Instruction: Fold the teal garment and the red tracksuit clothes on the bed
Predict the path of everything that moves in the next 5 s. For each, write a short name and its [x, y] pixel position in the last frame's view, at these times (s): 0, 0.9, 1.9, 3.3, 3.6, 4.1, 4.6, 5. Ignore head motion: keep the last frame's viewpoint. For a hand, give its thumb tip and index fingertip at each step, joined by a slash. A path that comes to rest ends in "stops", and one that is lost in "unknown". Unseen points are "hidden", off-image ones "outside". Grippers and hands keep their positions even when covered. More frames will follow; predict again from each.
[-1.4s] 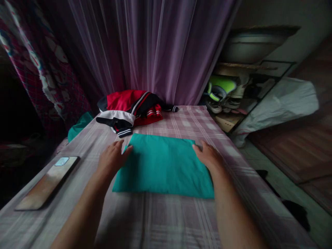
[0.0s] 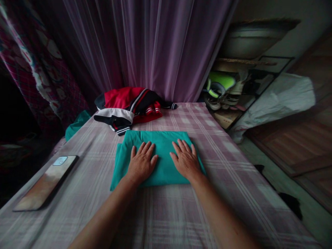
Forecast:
teal garment: [161, 158] [159, 158] [159, 161] [158, 158] [162, 161] [161, 169] stops
left hand: [156, 155]/[155, 145] [157, 156]/[156, 145] [151, 137]/[148, 131] [129, 156]/[122, 146] [125, 163]/[126, 148] [153, 179]/[152, 162] [154, 182]/[152, 166] [151, 182]/[151, 167]
right hand: [172, 152]/[173, 142] [167, 134]/[168, 129] [159, 140]/[160, 135] [191, 156]/[197, 148] [195, 160]/[195, 150] [174, 169]/[175, 153] [180, 177]/[179, 166] [182, 176]/[181, 165]

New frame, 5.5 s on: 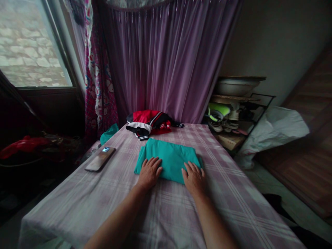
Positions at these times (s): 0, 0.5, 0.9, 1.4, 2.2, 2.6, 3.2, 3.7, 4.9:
left hand: [161, 167]/[162, 160] [161, 167]/[162, 160] [161, 167]/[162, 160] [161, 167]/[162, 160] [161, 167]/[162, 160] [158, 165]/[159, 159] [143, 162]/[138, 164] [141, 164]/[138, 157] [141, 163]/[143, 158]
right hand: [183, 169]/[184, 164] [183, 169]/[183, 163] [184, 169]/[183, 163] [184, 168]/[184, 163] [184, 169]/[184, 164] [184, 169]/[183, 164] [190, 166]/[193, 160] stops

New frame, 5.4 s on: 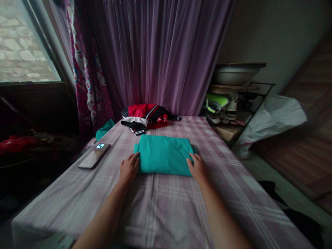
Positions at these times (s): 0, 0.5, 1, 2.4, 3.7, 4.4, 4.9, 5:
left hand: [137, 159]/[139, 153] [137, 159]/[139, 153] [138, 159]/[139, 153] [136, 157]/[136, 156] [136, 159]/[136, 160] [137, 161]/[134, 152] [138, 160]/[138, 153] [137, 160]/[138, 153]

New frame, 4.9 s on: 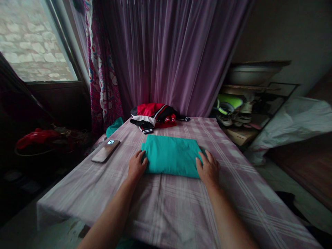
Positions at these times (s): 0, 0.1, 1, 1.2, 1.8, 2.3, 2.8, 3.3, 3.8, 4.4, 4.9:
right hand: [197, 158]/[198, 152] [194, 157]/[195, 150] [185, 163]/[184, 156] [185, 163]/[184, 156] [185, 162]/[184, 156] [185, 163]/[184, 156] [186, 161]/[185, 155] [201, 160]/[203, 157] [206, 160]/[206, 154] [204, 161]/[204, 159] [203, 162]/[204, 159]

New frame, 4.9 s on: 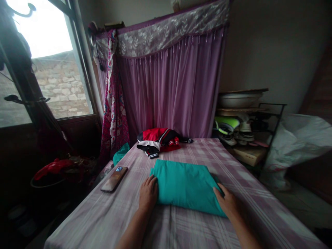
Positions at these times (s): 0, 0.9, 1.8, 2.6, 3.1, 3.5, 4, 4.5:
teal garment: [185, 185] [184, 185] [180, 185] [182, 190] [181, 186] [183, 187] [184, 178] [200, 138]
left hand: [155, 184]/[157, 178] [155, 184]/[156, 178] [171, 163]/[168, 157] [163, 171]/[160, 164] [152, 176]/[149, 172] [153, 180]/[151, 178] [160, 167]/[159, 160] [183, 137]/[179, 132]
right hand: [214, 187]/[214, 184] [217, 184]/[218, 178] [185, 161]/[185, 154] [195, 174]/[196, 169] [210, 183]/[214, 176] [212, 187]/[219, 192] [209, 172]/[210, 171] [219, 131]/[223, 129]

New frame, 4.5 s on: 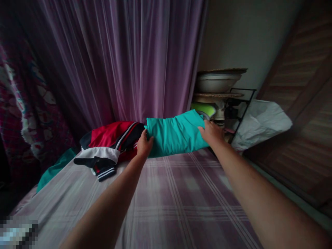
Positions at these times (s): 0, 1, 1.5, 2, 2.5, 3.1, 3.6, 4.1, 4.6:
teal garment: [175, 135] [180, 144] stops
red, black and white tracksuit jacket: [110, 142] [110, 142] [110, 142] [108, 173] [107, 197] [112, 207] [112, 206] stops
left hand: [152, 138]/[146, 130] [109, 161]/[107, 152] [99, 156]/[103, 153] [113, 231]/[124, 220] outside outside/[78, 233] outside/[73, 231] outside/[85, 232] outside/[85, 234]
right hand: [199, 128]/[204, 123] [182, 174]/[182, 167] [182, 173]/[181, 168] [174, 186]/[172, 178] outside/[145, 233] outside outside outside/[146, 248] outside/[146, 247]

